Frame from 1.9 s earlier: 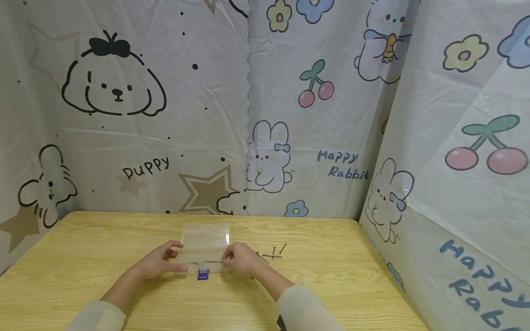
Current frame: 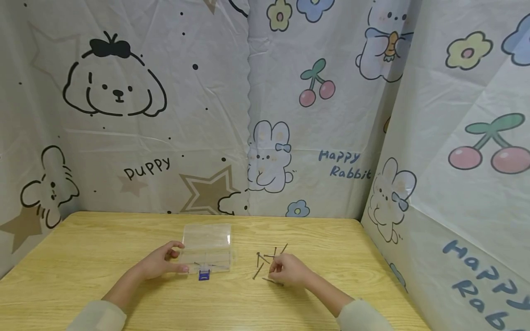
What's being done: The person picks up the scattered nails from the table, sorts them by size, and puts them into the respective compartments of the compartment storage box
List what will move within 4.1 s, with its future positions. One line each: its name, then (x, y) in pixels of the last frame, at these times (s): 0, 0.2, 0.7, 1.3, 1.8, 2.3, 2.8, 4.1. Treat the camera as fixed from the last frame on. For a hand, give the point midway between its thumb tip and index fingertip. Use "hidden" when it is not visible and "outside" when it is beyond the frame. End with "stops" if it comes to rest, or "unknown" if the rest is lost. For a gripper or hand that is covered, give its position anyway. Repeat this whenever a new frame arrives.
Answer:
long dark metal nail: (271, 280) (271, 280) (273, 282) (273, 283) (273, 284) (273, 281) (268, 274) (242, 259)
right hand: (269, 272) (274, 276) (280, 281) (281, 282) (281, 280) (281, 278) (278, 270) (253, 257)

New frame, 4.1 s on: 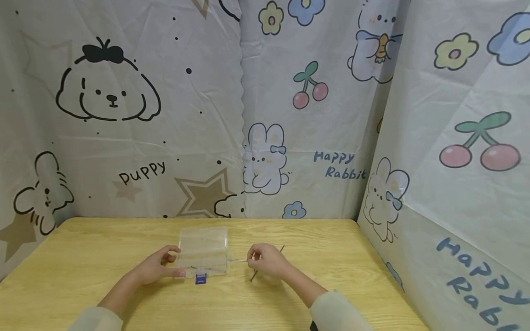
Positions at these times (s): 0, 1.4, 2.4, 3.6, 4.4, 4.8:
long dark metal nail: (238, 261) (211, 263) (212, 264) (212, 269) stops
right hand: (250, 259) (223, 261) (224, 262) (244, 251) (268, 249) (277, 253)

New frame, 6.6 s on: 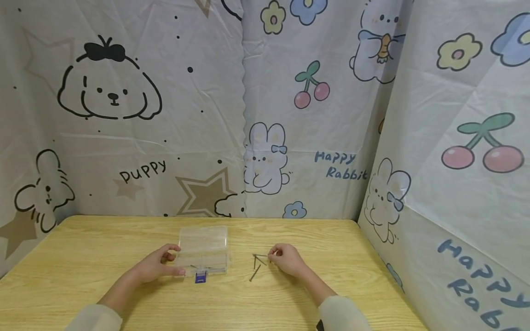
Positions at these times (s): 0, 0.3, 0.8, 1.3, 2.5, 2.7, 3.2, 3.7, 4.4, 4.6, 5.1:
long dark metal nail: (262, 256) (257, 255) (247, 256) (238, 256) (212, 261) stops
right hand: (268, 254) (264, 253) (256, 254) (247, 253) (223, 259) (221, 260) (221, 261) (221, 260) (223, 259) (228, 257) (247, 258)

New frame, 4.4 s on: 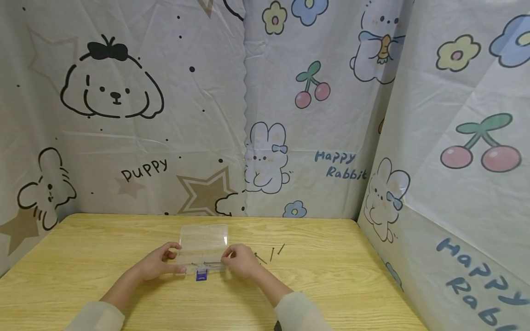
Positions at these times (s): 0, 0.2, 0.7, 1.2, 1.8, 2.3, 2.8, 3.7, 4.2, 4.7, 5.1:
long dark metal nail: (255, 272) (255, 272) (255, 272) (255, 272) (256, 271) (255, 275) (252, 275) (244, 263) (232, 260) (223, 260) (219, 259)
right hand: (224, 257) (228, 255) (247, 256) (260, 258) (260, 261) (261, 266) (261, 270) (254, 260) (243, 259) (235, 259) (230, 258)

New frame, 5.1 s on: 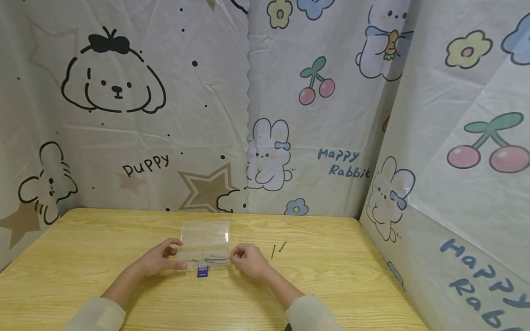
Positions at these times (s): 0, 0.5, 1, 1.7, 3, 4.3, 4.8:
right hand: (231, 255) (227, 256) (226, 256) (226, 256) (267, 242) (283, 242) (285, 246)

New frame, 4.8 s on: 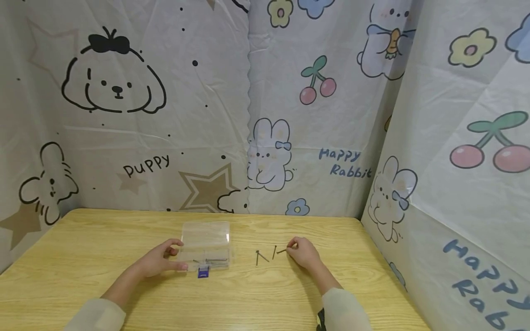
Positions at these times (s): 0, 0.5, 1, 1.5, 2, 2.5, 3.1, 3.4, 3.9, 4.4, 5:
shorter dark metal nail: (282, 251) (283, 248) (275, 244) (263, 242) (247, 242) (230, 244) (216, 246) (214, 250) (214, 251) (215, 256) (215, 256)
right hand: (286, 246) (288, 247) (281, 243) (268, 242) (254, 240) (237, 242) (224, 245) (223, 247) (223, 248) (225, 246) (245, 241)

